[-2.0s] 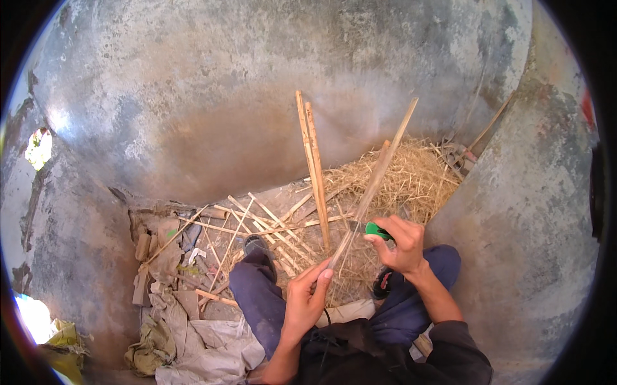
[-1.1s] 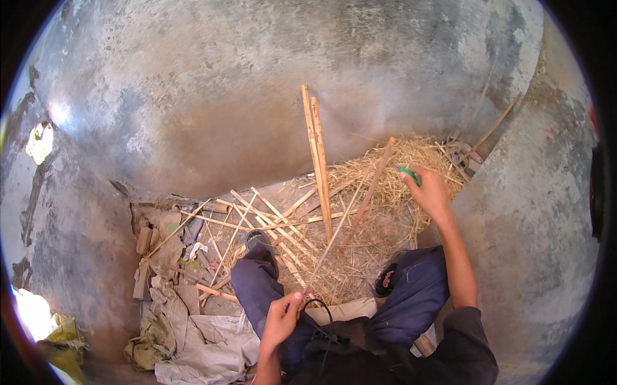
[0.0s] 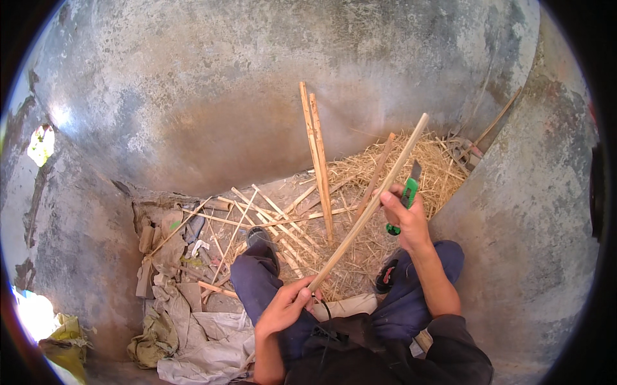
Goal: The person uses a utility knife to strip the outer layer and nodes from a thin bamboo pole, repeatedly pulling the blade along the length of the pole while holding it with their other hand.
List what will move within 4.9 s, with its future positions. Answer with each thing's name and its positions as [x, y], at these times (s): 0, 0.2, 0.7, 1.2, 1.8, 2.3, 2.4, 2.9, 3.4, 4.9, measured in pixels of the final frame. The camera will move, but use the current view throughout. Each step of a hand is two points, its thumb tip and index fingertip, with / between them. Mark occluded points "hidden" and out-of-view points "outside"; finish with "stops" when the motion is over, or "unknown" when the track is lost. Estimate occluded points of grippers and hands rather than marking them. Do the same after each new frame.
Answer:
thin bamboo strip with a node: [359, 225] [362, 226] [365, 205] [365, 206] [350, 228] [336, 217] [345, 216] [358, 212] [339, 198] [334, 223]
green utility knife: [409, 194] [416, 191] [352, 257] [355, 255] [402, 164] [390, 178] [399, 165] [405, 169] [369, 194] [400, 167]
left hand: [310, 284]/[327, 278] [310, 286]/[326, 292] [326, 274]/[323, 282] [333, 272]/[325, 279] [317, 292]/[314, 302] [301, 276]/[322, 299] [304, 276]/[325, 298] [305, 278]/[325, 291] [305, 266]/[312, 290] [306, 282]/[313, 281]
right hand: [384, 194]/[376, 193] [395, 190]/[387, 182] [343, 265]/[350, 251] [346, 262]/[353, 248] [396, 165]/[399, 159] [382, 182]/[385, 183] [386, 170]/[382, 175] [382, 172]/[379, 174] [361, 200]/[366, 191] [390, 167]/[390, 166]

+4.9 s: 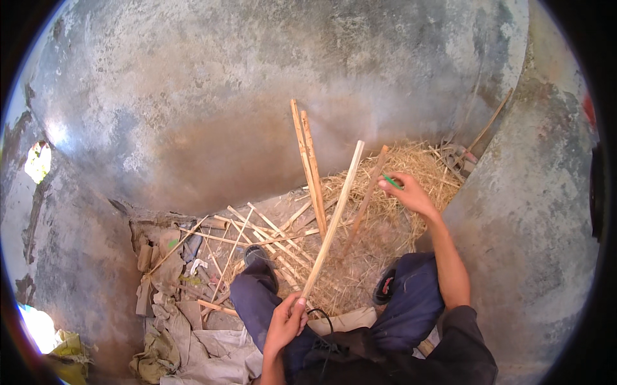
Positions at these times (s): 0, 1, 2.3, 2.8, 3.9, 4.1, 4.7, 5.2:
thin bamboo strip with a node: [328, 241] [328, 233] [335, 247] [260, 300] [346, 122] [352, 124] [355, 120] [366, 130]
green utility knife: [392, 181] [373, 194] [403, 161] [360, 218] [356, 211] [360, 214] [365, 219] [361, 229]
left hand: [303, 300]/[310, 299] [308, 286]/[312, 281] [311, 305]/[308, 297] [281, 289]/[274, 278] [339, 260]/[347, 254] [338, 258]/[348, 253] [319, 251]/[330, 260] [326, 255]/[333, 263]
right hand: [382, 182]/[382, 181] [366, 201]/[361, 193] [393, 162]/[395, 162] [360, 220]/[350, 207] [333, 221]/[332, 217] [334, 226]/[335, 220] [339, 227]/[333, 209] [335, 235]/[328, 217]

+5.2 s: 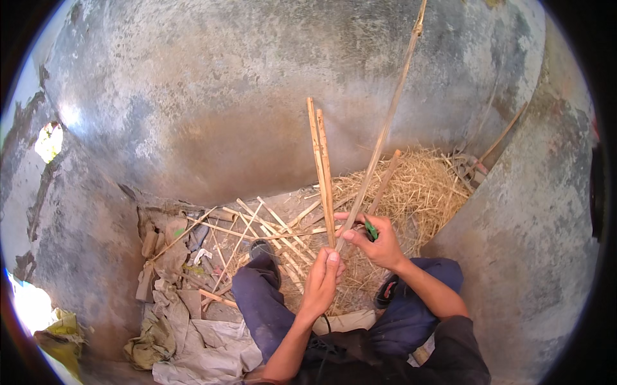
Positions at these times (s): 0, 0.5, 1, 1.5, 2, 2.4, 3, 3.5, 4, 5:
thin bamboo strip with a node: [383, 133] [365, 131] [362, 131] [358, 131] [363, 135] [366, 140] [368, 168] [362, 182] [355, 208] [349, 214]
green utility knife: [370, 230] [352, 241] [344, 249] [343, 251] [346, 248] [347, 247] [374, 209] [381, 193] [396, 164] hidden
left hand: [334, 253]/[339, 262] [333, 251]/[330, 252] [337, 254]/[333, 249] [335, 254]/[334, 249] [333, 254]/[334, 252] [331, 257]/[330, 261] [327, 277]/[327, 281] [318, 293]/[318, 298] [308, 307]/[308, 313] [282, 303]/[279, 304]
right hand: [344, 234]/[339, 216] [344, 250]/[349, 235] [339, 258]/[343, 242] [339, 259]/[343, 243] [339, 256]/[345, 240] [339, 255]/[346, 239] [363, 216]/[369, 205] [370, 196]/[377, 187] [388, 163]/[390, 161] [404, 157]/[400, 162]

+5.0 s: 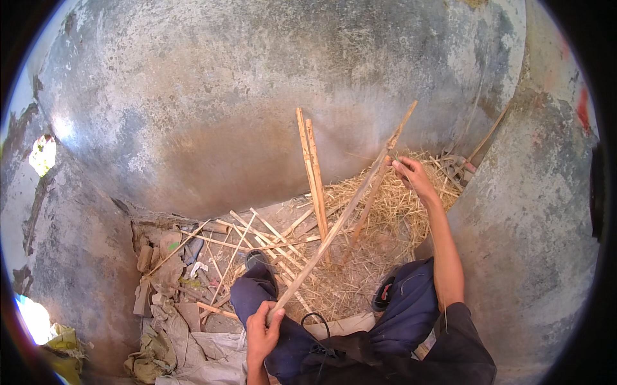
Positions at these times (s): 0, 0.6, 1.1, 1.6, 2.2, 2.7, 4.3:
thin bamboo strip with a node: [342, 219] [300, 189] [325, 187] [327, 190] [309, 170] [321, 163] [357, 148]
green utility knife: hidden [411, 158] [378, 123] [385, 118] [404, 109] [398, 111] [335, 271]
left hand: [282, 309]/[279, 311] [262, 304]/[260, 307] [267, 303]/[262, 306] [271, 309]/[272, 312] [267, 306]/[279, 313] [274, 307]/[292, 318] [321, 281]/[327, 294]
right hand: [392, 161]/[389, 167] [398, 154]/[392, 155] [361, 118]/[358, 127] [369, 118]/[363, 126] [383, 106]/[377, 107] [376, 110]/[372, 109] [329, 282]/[337, 264]

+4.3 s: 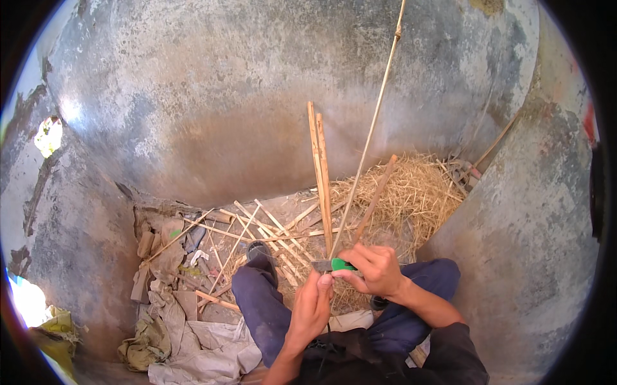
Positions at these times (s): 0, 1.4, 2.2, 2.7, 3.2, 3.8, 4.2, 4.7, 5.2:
thin bamboo strip with a node: [368, 142] [375, 149] [368, 173] [363, 186] [332, 175] [371, 169] [378, 159] [361, 152] [360, 152]
green utility knife: [340, 265] [353, 250] [379, 197] [394, 150] [407, 161] [388, 181] [385, 194] [354, 230] [338, 247]
left hand: [325, 273]/[330, 287] [328, 278]/[324, 285] [317, 300]/[314, 307] [310, 309]/[308, 320] [291, 299]/[298, 314] [308, 297]/[310, 305] [309, 265]/[314, 260] [314, 264]/[317, 255] [323, 263]/[316, 254]
right hand: [333, 275]/[342, 258] [344, 259]/[353, 244] [368, 204]/[375, 195] [386, 149]/[390, 151] [402, 146]/[393, 152] [364, 185]/[359, 182] [356, 197]/[351, 190] [342, 241]/[349, 225] [330, 256]/[339, 241]

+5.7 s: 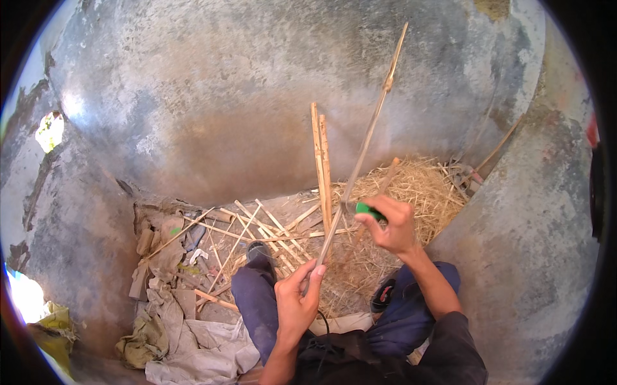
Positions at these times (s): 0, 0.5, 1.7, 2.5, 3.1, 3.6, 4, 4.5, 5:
thin bamboo strip with a node: [357, 168] [359, 206] [349, 205] [346, 179] [347, 200] [338, 195] [366, 205] [350, 193] [346, 180]
green utility knife: [365, 210] [405, 170] [382, 187] [351, 221] [397, 175] [396, 175] [396, 184] [384, 190] [341, 242]
left hand: [321, 269]/[320, 261] [313, 296]/[319, 292] [314, 292]/[309, 287] [314, 286]/[306, 277] [300, 297]/[316, 301] [294, 292]/[311, 300] [311, 300]/[317, 302] [315, 279]/[312, 269] [321, 269]/[316, 261]
right hand: [353, 217]/[359, 207] [396, 170]/[398, 170] [373, 190]/[373, 187] [341, 227]/[347, 215] [404, 153]/[391, 171] [380, 171]/[378, 163] [377, 183]/[370, 179] [375, 195]/[371, 190] [332, 251]/[340, 239]

